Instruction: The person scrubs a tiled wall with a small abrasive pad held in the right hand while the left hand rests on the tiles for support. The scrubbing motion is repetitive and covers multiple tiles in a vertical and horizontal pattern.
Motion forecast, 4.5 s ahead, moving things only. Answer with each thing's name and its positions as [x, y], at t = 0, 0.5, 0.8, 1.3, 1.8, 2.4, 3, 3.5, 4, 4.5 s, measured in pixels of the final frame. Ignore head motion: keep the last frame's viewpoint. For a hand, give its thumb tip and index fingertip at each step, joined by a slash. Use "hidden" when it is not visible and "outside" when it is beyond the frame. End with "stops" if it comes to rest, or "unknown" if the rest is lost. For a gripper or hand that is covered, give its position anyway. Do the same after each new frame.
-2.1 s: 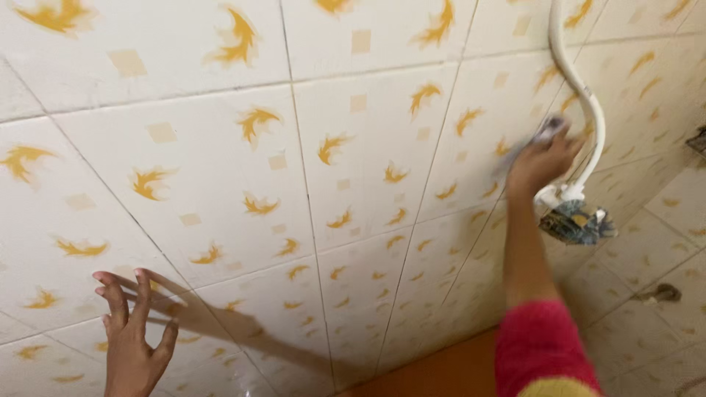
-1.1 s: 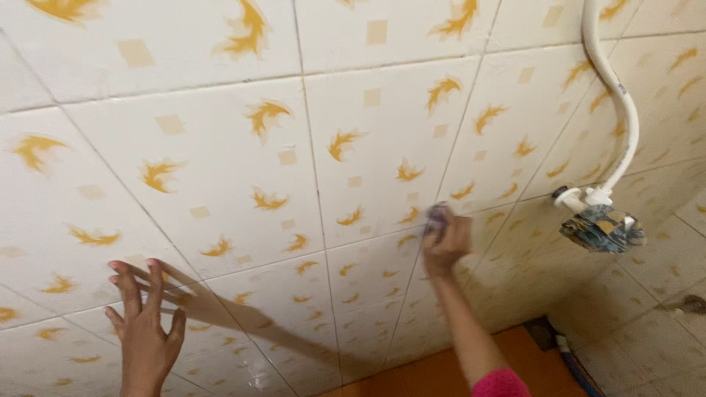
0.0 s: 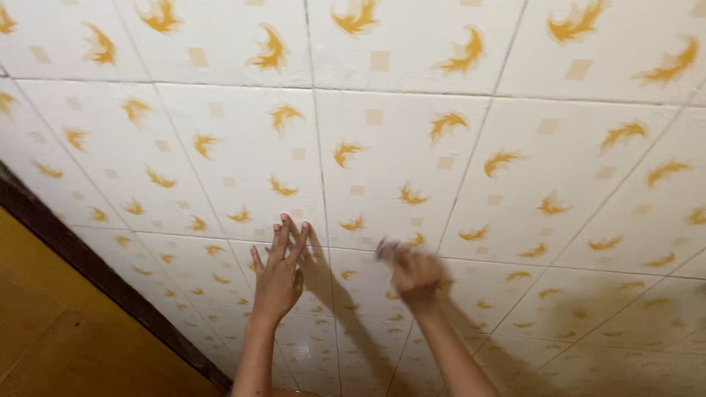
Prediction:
small purple scrub pad: [387, 250] [354, 239] [363, 161] [382, 84] [398, 81] outside outside outside [222, 8] outside
left hand: [290, 270]/[307, 225] [289, 274]/[303, 227] [285, 283]/[304, 231] [238, 265]/[243, 211] [235, 239]/[247, 189] [223, 245]/[242, 193] [231, 197]/[254, 136] [233, 189]/[253, 133] [224, 200]/[247, 141] [187, 214]/[195, 150]
right hand: [398, 253]/[392, 241] [369, 232]/[357, 224] [371, 178]/[358, 165] [398, 99]/[376, 90] [409, 108]/[390, 81] outside outside outside outside outside

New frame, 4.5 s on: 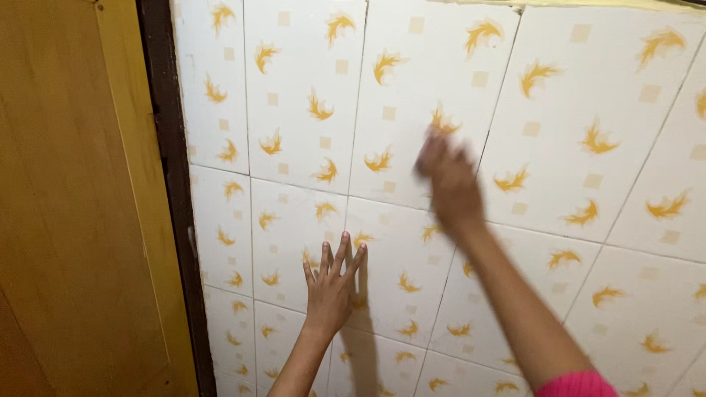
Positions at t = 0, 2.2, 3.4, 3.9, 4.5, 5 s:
small purple scrub pad: [428, 160] [383, 46] [484, 193] [481, 254] [462, 278] [445, 303]
left hand: [337, 287]/[363, 243] [333, 310]/[358, 264] [353, 327]/[367, 271] [348, 325]/[364, 273] [340, 324]/[363, 285] [323, 331]/[336, 281]
right hand: [443, 169]/[437, 140] [387, 69]/[375, 68] [488, 218]/[491, 188] [483, 272]/[476, 256] [466, 294]/[464, 275] [452, 304]/[456, 285]

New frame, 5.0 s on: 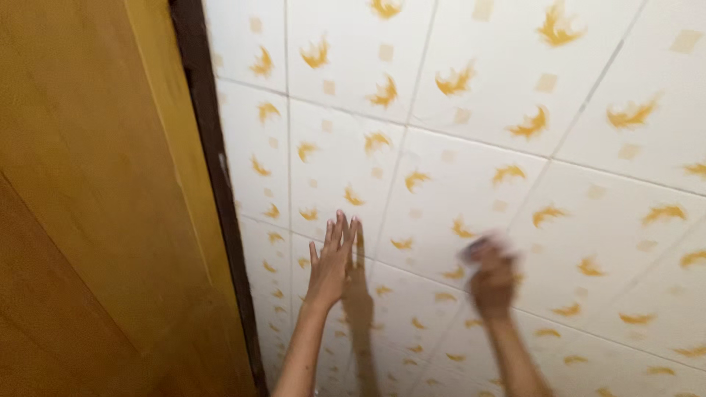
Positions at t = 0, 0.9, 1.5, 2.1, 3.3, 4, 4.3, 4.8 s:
small purple scrub pad: [477, 250] [403, 167] [378, 159] [347, 159] [404, 173] [378, 259] [410, 158] [395, 200]
left hand: [339, 268]/[355, 218] [317, 270]/[337, 224] [297, 269]/[314, 222] [291, 263]/[315, 220] [302, 273]/[312, 224] [305, 277]/[310, 226] [302, 277]/[312, 225] [301, 279]/[314, 230]
right hand: [484, 252]/[493, 233] [418, 184]/[419, 159] [399, 183]/[395, 154] [359, 179]/[358, 155] [407, 194]/[403, 175] [372, 250]/[369, 238] [405, 177]/[404, 162] [394, 205]/[393, 194]

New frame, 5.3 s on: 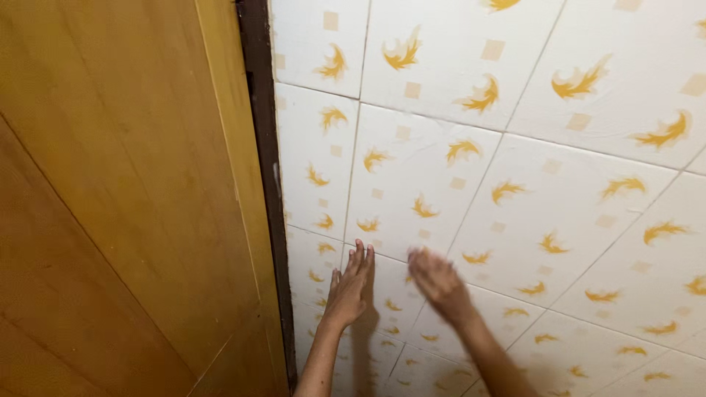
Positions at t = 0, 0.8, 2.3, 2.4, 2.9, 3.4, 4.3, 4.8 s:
small purple scrub pad: [418, 260] [449, 119] hidden hidden hidden [307, 103] [290, 198] [295, 203]
left hand: [354, 297]/[371, 245] [352, 297]/[349, 245] [347, 302]/[350, 253] [349, 304]/[352, 254] [350, 299]/[351, 255] [341, 298]/[344, 252] [342, 305]/[348, 260] [344, 303]/[349, 262]
right hand: [422, 262]/[414, 242] [448, 149]/[445, 125] [345, 232]/[329, 212] [361, 237]/[339, 222] [334, 213]/[312, 191] [334, 138]/[315, 107] [299, 199]/[288, 175] [300, 210]/[287, 188]

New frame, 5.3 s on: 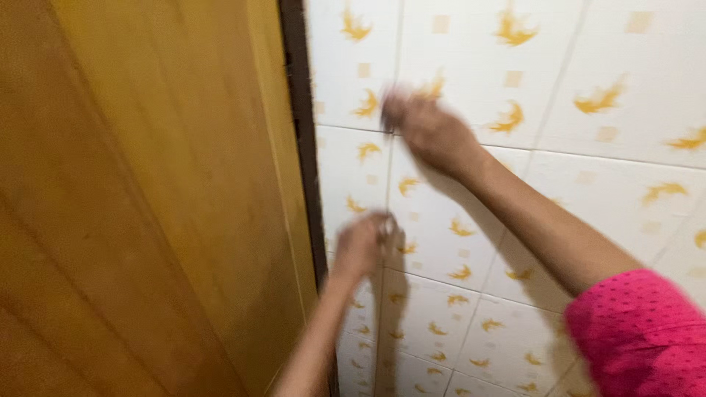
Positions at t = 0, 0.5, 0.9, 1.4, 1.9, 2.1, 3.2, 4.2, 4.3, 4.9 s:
small purple scrub pad: [393, 111] [521, 78] [671, 38] outside [602, 10] [571, 12] outside [473, 133] [479, 127] [484, 124]
left hand: [383, 236]/[387, 214] [396, 6]/outside [497, 72]/[514, 34] [493, 115]/[552, 63] [447, 147]/[452, 81] [378, 152]/[352, 131] [382, 230]/[376, 175] [381, 233]/[377, 177] [381, 233]/[378, 178] [402, 189]/[374, 161]
right hand: [420, 120]/[405, 103] outside [694, 14]/[678, 24] outside [637, 11]/[640, 3] [588, 32]/[585, 17] outside/[567, 4] [490, 133]/[485, 127] [501, 111]/[503, 113] [505, 116]/[507, 114]

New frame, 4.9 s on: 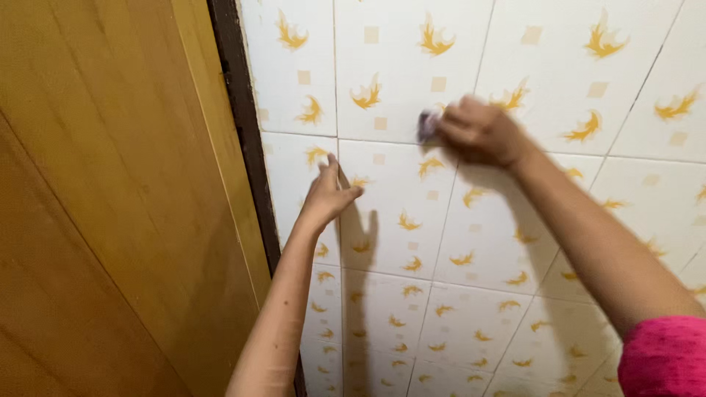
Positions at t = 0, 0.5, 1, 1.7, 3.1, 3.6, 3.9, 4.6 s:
small purple scrub pad: [429, 127] outside outside hidden outside outside outside outside
left hand: [361, 188]/[334, 162] [388, 167]/[365, 159] [359, 184]/[339, 130] [338, 205]/[345, 150] [315, 154]/[313, 103] [321, 164]/[324, 108] [315, 172]/[322, 119] [326, 163]/[321, 123]
right hand: [448, 119]/[449, 117] [533, 29]/[538, 33] outside unknown

